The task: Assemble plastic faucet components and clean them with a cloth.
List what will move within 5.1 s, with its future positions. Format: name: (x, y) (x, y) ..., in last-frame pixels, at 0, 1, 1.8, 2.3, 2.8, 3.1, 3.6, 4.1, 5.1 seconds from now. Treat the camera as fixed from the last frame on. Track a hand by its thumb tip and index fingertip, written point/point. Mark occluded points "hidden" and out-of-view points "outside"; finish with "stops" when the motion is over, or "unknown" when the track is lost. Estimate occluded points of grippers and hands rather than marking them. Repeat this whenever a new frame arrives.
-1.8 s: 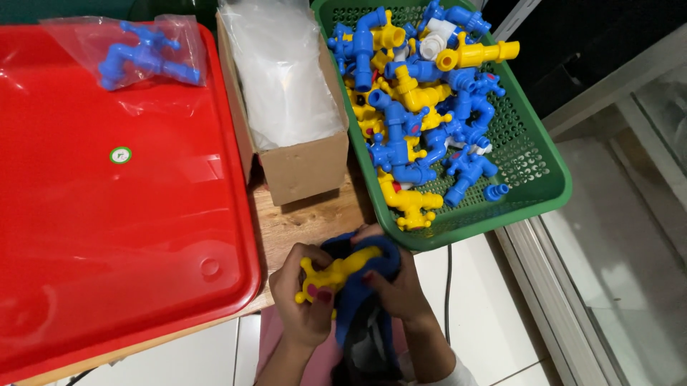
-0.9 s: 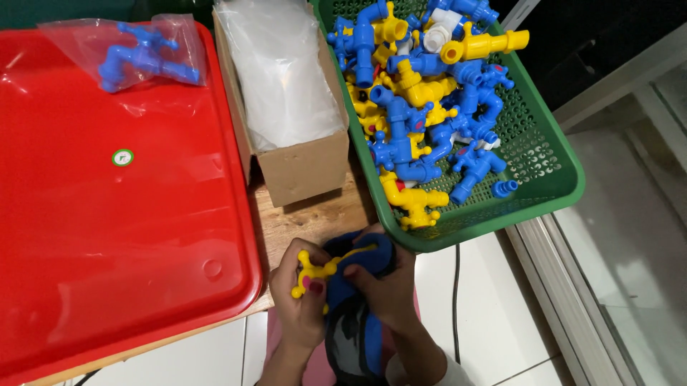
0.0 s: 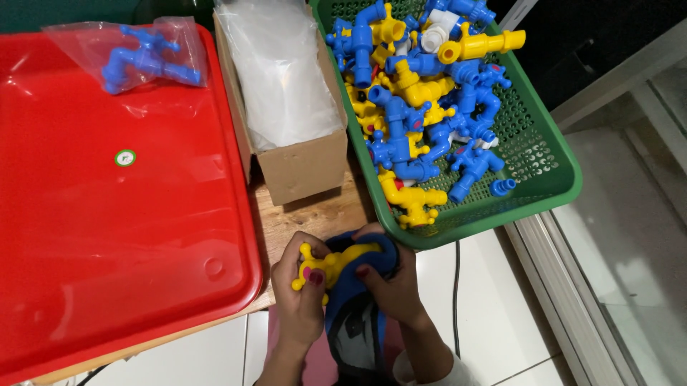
right hand: (358, 264)/(357, 241) (359, 263)/(357, 240) (354, 265)/(356, 242) (345, 259)/(354, 241) (348, 262)/(355, 240) stops

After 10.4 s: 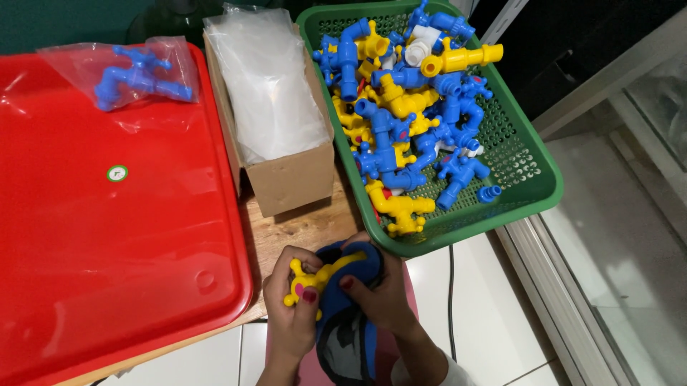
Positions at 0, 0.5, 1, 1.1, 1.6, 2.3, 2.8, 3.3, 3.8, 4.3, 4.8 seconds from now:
right hand: (342, 275)/(346, 251) (343, 275)/(346, 251) (361, 262)/(346, 252) stops

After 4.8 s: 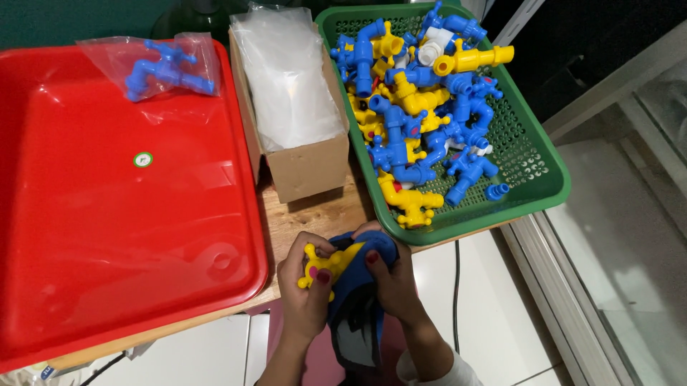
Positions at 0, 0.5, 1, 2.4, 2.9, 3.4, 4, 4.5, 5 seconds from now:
right hand: (368, 249)/(355, 240) (369, 250)/(356, 240) (371, 251)/(357, 241) (370, 251)/(357, 240) (370, 249)/(356, 240) (369, 250)/(356, 239) (369, 251)/(356, 240) (349, 254)/(354, 237) (351, 255)/(354, 238)

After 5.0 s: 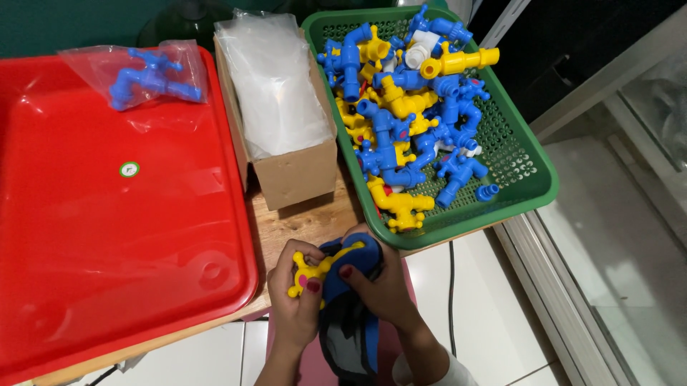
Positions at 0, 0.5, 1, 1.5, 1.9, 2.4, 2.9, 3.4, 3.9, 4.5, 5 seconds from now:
right hand: (340, 262)/(344, 245) (341, 261)/(346, 244) (359, 251)/(344, 244) stops

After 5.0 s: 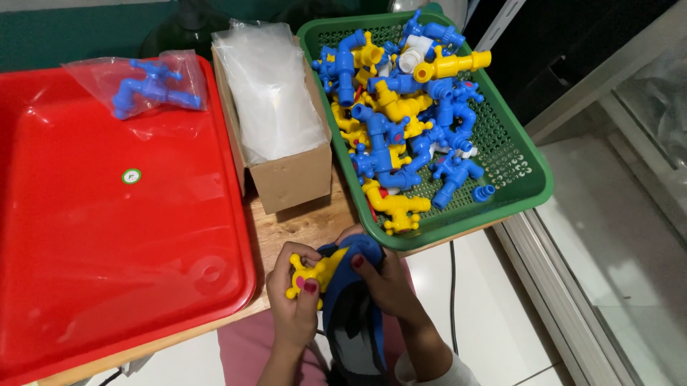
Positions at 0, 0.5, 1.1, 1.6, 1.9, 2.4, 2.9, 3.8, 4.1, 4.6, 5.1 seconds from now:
right hand: (352, 255)/(340, 246) (353, 254)/(341, 247) (351, 254)/(340, 245) (361, 244)/(346, 255) (368, 255)/(344, 254) (342, 269)/(346, 256) (354, 245)/(344, 258) (353, 254)/(347, 258) (335, 259)/(346, 259) (335, 274)/(346, 266) (341, 277)/(339, 258)

